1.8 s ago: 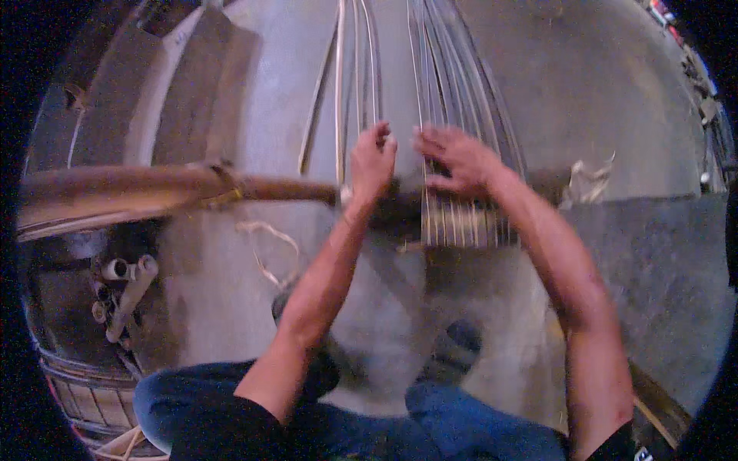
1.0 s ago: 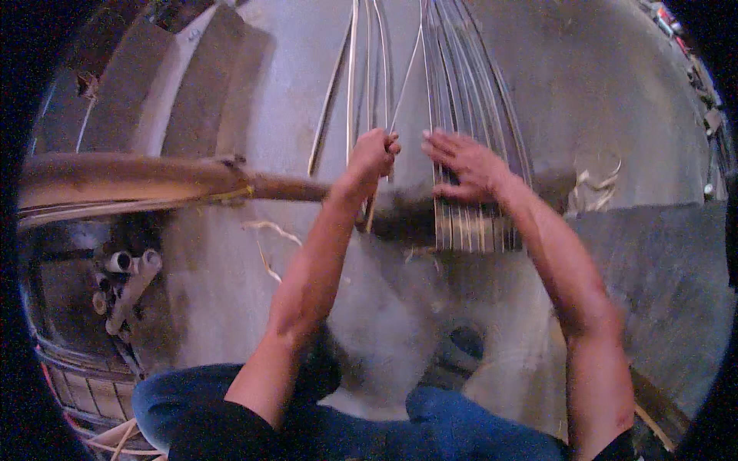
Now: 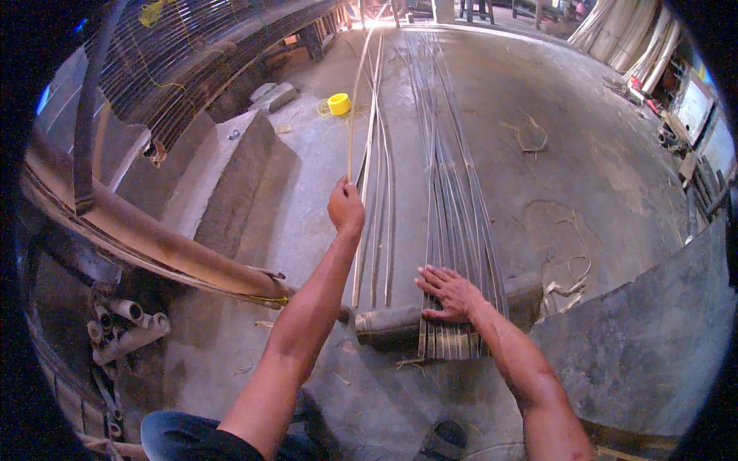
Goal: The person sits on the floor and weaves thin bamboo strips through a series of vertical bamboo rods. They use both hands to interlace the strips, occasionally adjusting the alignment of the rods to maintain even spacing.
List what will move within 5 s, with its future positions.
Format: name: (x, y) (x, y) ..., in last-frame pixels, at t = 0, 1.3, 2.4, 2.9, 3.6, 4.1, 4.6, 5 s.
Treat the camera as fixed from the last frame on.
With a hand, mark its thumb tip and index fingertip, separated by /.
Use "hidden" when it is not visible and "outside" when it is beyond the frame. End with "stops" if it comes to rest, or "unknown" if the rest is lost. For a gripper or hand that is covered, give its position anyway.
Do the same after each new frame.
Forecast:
long thin bamboo strip: (353, 104) (348, 174) stops
long thin bamboo strip: (428, 184) (426, 249) (386, 148) (389, 180) stops
long thin bamboo strip: hidden hidden hidden hidden (406, 230) (409, 173) (421, 194) (452, 188)
left hand: (348, 184)/(344, 178) (421, 285)/(420, 287) (391, 233)/(398, 241) (384, 232)/(378, 224) (400, 276)/(401, 285) (392, 283)/(393, 282) (416, 297)/(422, 298) (432, 349)/(443, 353)

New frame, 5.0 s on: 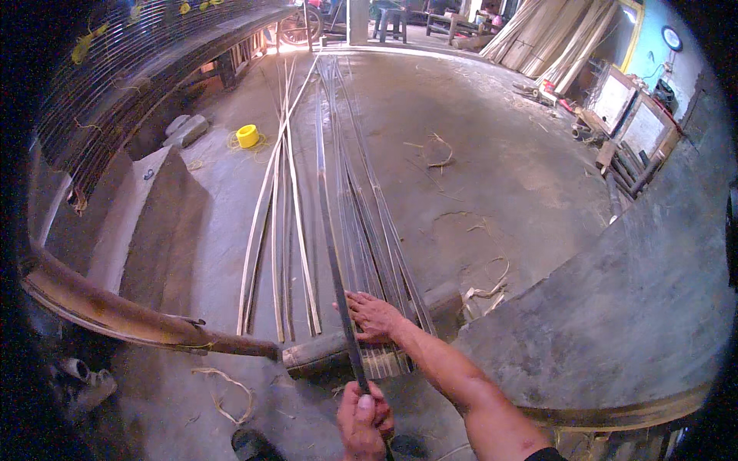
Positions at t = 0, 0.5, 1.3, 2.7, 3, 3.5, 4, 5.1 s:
long thin bamboo strip: (329, 230) (369, 202) (264, 174) (256, 258) stops
long thin bamboo strip: hidden hidden hidden (353, 272) (322, 250) (308, 178) (293, 246) (293, 246)
left hand: (358, 372)/(370, 374) (391, 408)/(401, 418) (260, 234)/(258, 232) (360, 315)/(360, 312) (332, 302)/(331, 310) (316, 282)/(324, 291) (304, 279)/(293, 273) (304, 285)/(305, 280)

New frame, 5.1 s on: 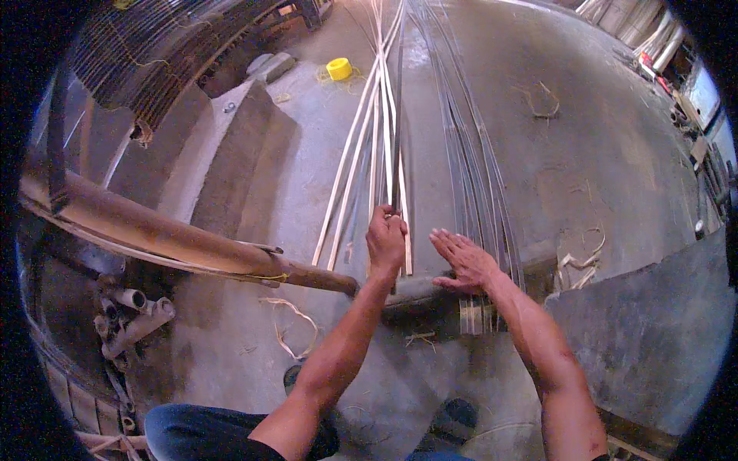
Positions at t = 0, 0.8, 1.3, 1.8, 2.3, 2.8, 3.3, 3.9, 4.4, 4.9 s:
long thin bamboo strip: (398, 127) (352, 125) (339, 164) stops
long thin bamboo strip: hidden hidden hidden (451, 183) (445, 195) (430, 161) (397, 141) (407, 166) stops
long thin bamboo strip: hidden hidden hidden hidden hidden hidden hidden (461, 207) (444, 164) (364, 109)
left hand: (392, 217)/(393, 211) (335, 209)/(330, 202) (322, 216)/(305, 209) (463, 256)/(453, 250) (452, 251)/(442, 247) (448, 310)/(453, 313) (396, 209)/(408, 216) (464, 250)/(461, 248) (439, 262)/(442, 254) (358, 174)/(353, 169)
right hand: (435, 282)/(435, 236) (434, 276)/(432, 234) (432, 271)/(430, 231) (449, 212)/(443, 199) (468, 251)/(461, 219) (465, 260)/(461, 228) (467, 261)/(463, 229) (470, 253)/(465, 222) (475, 261)/(472, 227) (471, 263)/(469, 228)

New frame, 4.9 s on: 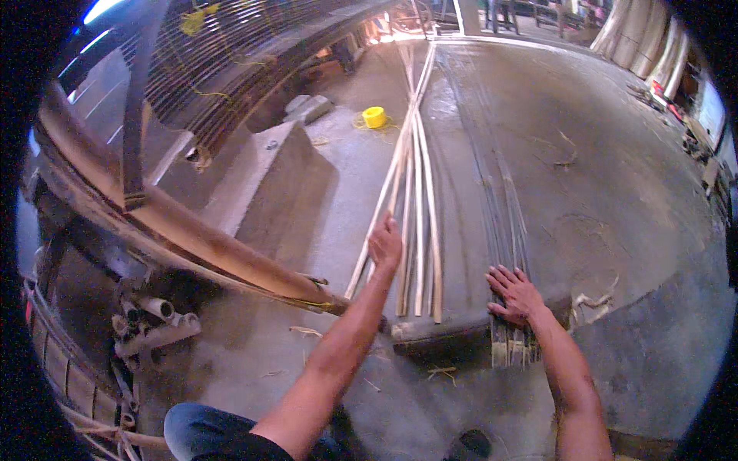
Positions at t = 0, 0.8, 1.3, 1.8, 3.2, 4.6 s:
long thin bamboo strip: (400, 161) (382, 218) stops
long thin bamboo strip: hidden (492, 253) (487, 257) (463, 216) (444, 199) (438, 249)
left hand: (391, 222)/(386, 216) (457, 278)/(461, 272) (492, 297)/(487, 296) (460, 299)/(464, 302) (455, 265)/(464, 276) (488, 281)/(470, 264)
right hand: (490, 307)/(490, 276) (491, 300)/(490, 270) (486, 305)/(487, 269) (488, 310)/(489, 275) (482, 306)/(484, 274) (503, 359)/(506, 357)

